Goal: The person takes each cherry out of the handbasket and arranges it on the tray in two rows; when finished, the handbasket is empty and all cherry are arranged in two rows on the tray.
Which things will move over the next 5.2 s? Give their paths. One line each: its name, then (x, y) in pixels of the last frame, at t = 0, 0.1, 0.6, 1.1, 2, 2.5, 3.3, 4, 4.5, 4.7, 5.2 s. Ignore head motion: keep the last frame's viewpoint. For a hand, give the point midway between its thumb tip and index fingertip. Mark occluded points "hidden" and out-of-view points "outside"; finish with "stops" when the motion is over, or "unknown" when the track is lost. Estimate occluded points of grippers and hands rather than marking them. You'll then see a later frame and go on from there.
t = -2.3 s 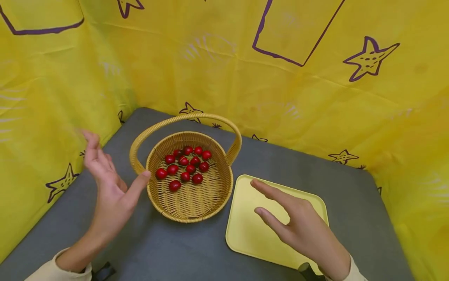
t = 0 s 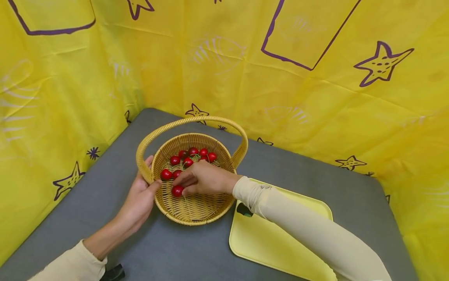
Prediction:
red cherry: (177, 190) (179, 189) (238, 181) (252, 184) stops
red cherry: (202, 181) (202, 181) (202, 181) (202, 181) (202, 181) (202, 181) (202, 181) (201, 181) (199, 180) (200, 179) (241, 179)
right hand: (174, 193) (176, 190) (237, 185) (250, 186) (248, 189) (253, 182) (202, 170) (198, 179) (195, 181) (197, 181) (239, 184)

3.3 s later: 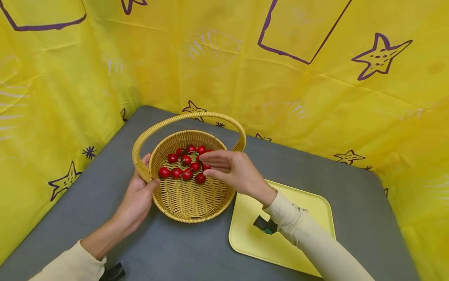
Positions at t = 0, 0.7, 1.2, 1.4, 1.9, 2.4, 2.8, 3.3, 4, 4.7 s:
red cherry: (200, 179) (199, 179) (197, 178) (198, 177) (239, 177) (262, 188) (260, 188) (260, 189) hidden hidden
right hand: (199, 167) (196, 176) (193, 179) (194, 179) (237, 181) (262, 191) (260, 191) (259, 191) (248, 176) (184, 160)

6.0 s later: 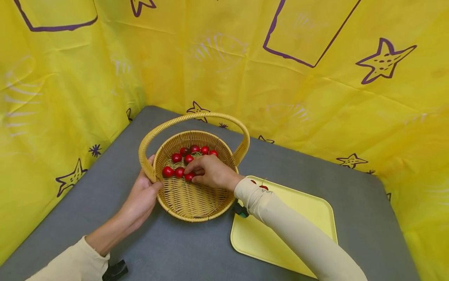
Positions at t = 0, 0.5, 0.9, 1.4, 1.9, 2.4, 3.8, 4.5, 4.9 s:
red cherry: (190, 177) (190, 171) (211, 171) (265, 178) (276, 190) stops
right hand: (184, 179) (185, 172) (208, 172) (264, 181) (277, 193) (275, 195) (279, 188) (193, 153) (171, 153)

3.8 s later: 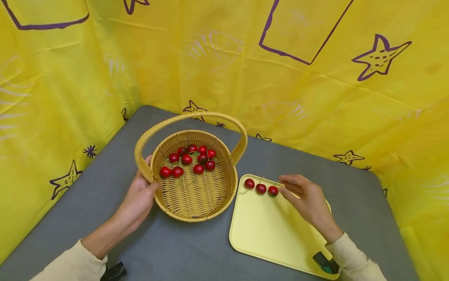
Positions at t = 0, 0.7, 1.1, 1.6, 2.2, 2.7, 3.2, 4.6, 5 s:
red cherry: (177, 172) (177, 172) (177, 172) (177, 172) (176, 173) (175, 165) (227, 172) (285, 195) (285, 195)
right hand: (277, 186) (189, 153) (167, 153) (173, 166) (173, 172) (172, 165) (227, 172) (285, 196) (286, 197)

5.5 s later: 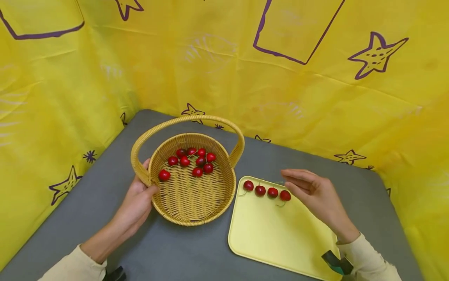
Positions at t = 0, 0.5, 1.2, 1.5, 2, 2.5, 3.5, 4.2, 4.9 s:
red cherry: (164, 176) (164, 176) (164, 176) (164, 176) (162, 179) (163, 176) (299, 190) (298, 201) (298, 202)
right hand: (282, 182) (198, 161) (165, 169) (165, 175) (159, 180) (158, 178) (298, 192) (298, 205) (298, 202)

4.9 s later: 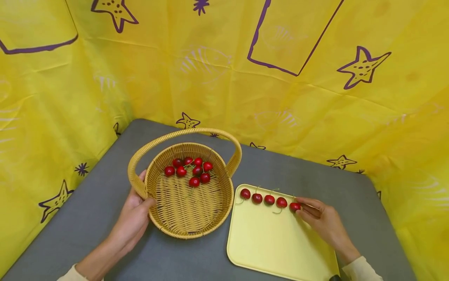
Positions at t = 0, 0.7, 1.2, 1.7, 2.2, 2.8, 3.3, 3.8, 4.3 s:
red cherry: (169, 171) (169, 171) (169, 171) (169, 171) (167, 173) (160, 181) (162, 173) (248, 178) (310, 198)
right hand: (295, 207) (260, 181) (176, 151) (164, 170) (165, 173) (155, 181) (159, 173) (248, 179) (311, 198)

